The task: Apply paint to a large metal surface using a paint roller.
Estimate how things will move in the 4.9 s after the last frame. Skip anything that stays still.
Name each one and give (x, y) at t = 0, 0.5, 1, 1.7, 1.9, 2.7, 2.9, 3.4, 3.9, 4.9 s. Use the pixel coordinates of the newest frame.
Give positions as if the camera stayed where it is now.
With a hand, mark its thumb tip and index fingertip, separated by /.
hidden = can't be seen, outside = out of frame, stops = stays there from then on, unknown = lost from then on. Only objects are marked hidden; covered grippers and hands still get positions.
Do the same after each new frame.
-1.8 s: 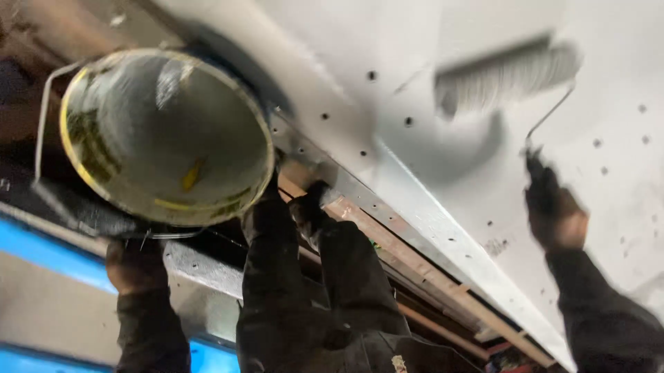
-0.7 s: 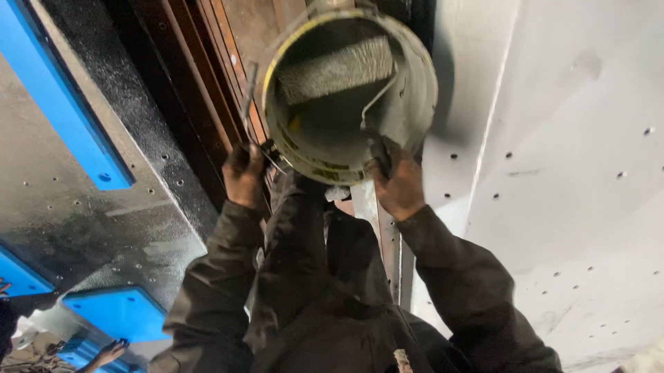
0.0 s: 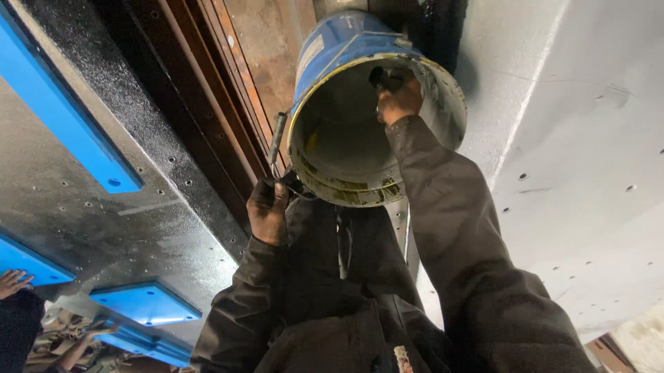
blue paint bucket with wire handle: (368, 114) (382, 110) (379, 116) (385, 119) (387, 116) (378, 94) (372, 95) (365, 94) (344, 71) (363, 77)
paint roller with black handle: (382, 78) (389, 67) (401, 91) (395, 71) (392, 75) (421, 74) (402, 55) (464, 144) (535, 216) (548, 190)
left hand: (282, 183)/(284, 190) (285, 168)/(288, 176) (286, 166)/(289, 173) (291, 167)/(292, 171) (291, 166)/(293, 170) (287, 149)/(290, 147) (281, 147)/(284, 142) (280, 138)/(282, 132) (256, 122)/(262, 119) (277, 139)/(284, 136)
right hand: (381, 92)/(385, 86) (400, 142)/(410, 130) (409, 193)/(412, 175) (399, 151)/(403, 140) (387, 156)/(398, 142) (412, 178)/(414, 168) (380, 153)/(389, 137) (455, 253)/(463, 228) (503, 302)/(516, 292) (545, 228)/(543, 218)

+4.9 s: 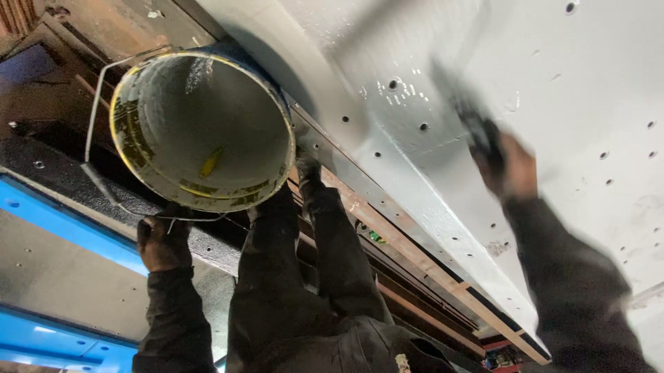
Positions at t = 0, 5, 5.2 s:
paint roller with black handle: (462, 98) outside (395, 6)
right hand: (494, 138)/(487, 130) outside (396, 137)/(418, 93)

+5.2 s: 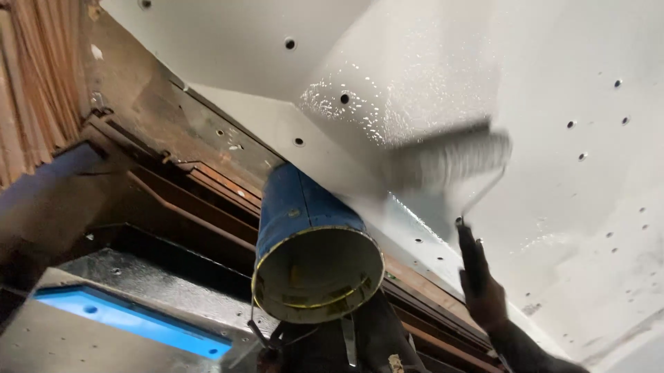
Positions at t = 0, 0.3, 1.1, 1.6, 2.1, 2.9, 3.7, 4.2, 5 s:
blue paint bucket with wire handle: hidden (316, 250) (312, 265) (314, 266) (319, 263) (289, 283) (268, 278) (269, 265) (250, 237)
paint roller with black handle: (451, 161) (434, 136) (358, 112) (317, 77) (338, 48) (410, 213) (413, 254) (356, 243) (511, 302)
right hand: (462, 271)/(482, 239) (480, 239)/(491, 207) (464, 203)/(461, 184) (437, 147)/(429, 125) (460, 147)/(461, 131) (393, 222)/(395, 208) (411, 275)/(419, 259) (432, 305)/(443, 282) outside

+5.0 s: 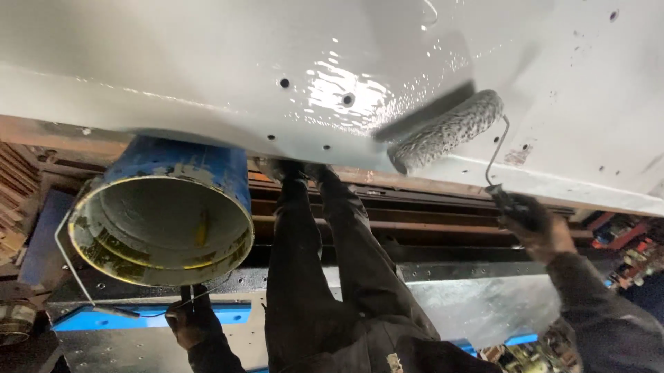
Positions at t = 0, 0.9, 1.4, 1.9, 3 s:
blue paint bucket with wire handle: (164, 216) (147, 206) (157, 219) (158, 217) (148, 223)
paint roller with black handle: (446, 133) outside (356, 9) (352, 26) (346, 55)
left hand: (153, 316)/(164, 303) (142, 346)/(154, 330) (155, 320)/(166, 307) (166, 316)/(166, 308) (155, 318)/(164, 311)
right hand: (502, 224)/(507, 199) (471, 91)/(484, 59) (436, 91)/(438, 52) outside (439, 90)/(428, 60)

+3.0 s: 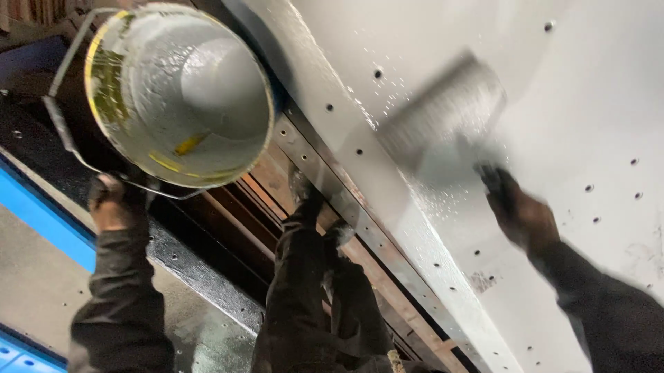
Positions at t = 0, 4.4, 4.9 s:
paint roller with black handle: (444, 114) (571, 123) (565, 137)
right hand: (490, 196)/(500, 168) (523, 223)/(564, 198) (639, 89)/outside

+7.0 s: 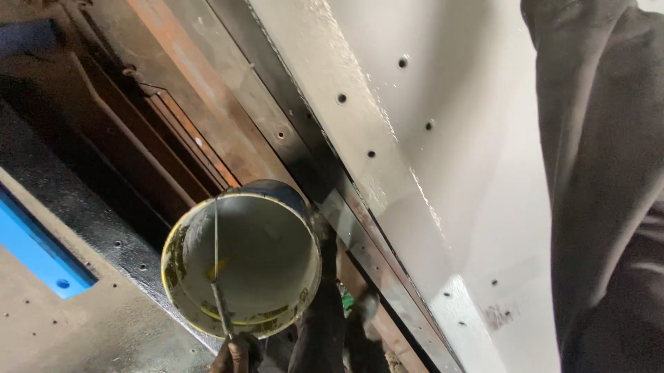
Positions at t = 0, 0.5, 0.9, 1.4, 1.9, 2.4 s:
blue paint bucket with wire handle: (243, 261) (235, 241) (226, 219) (255, 198) (249, 200) (246, 212)
paint roller with black handle: hidden (463, 89) (493, 226) (493, 209) (504, 134) (493, 91)

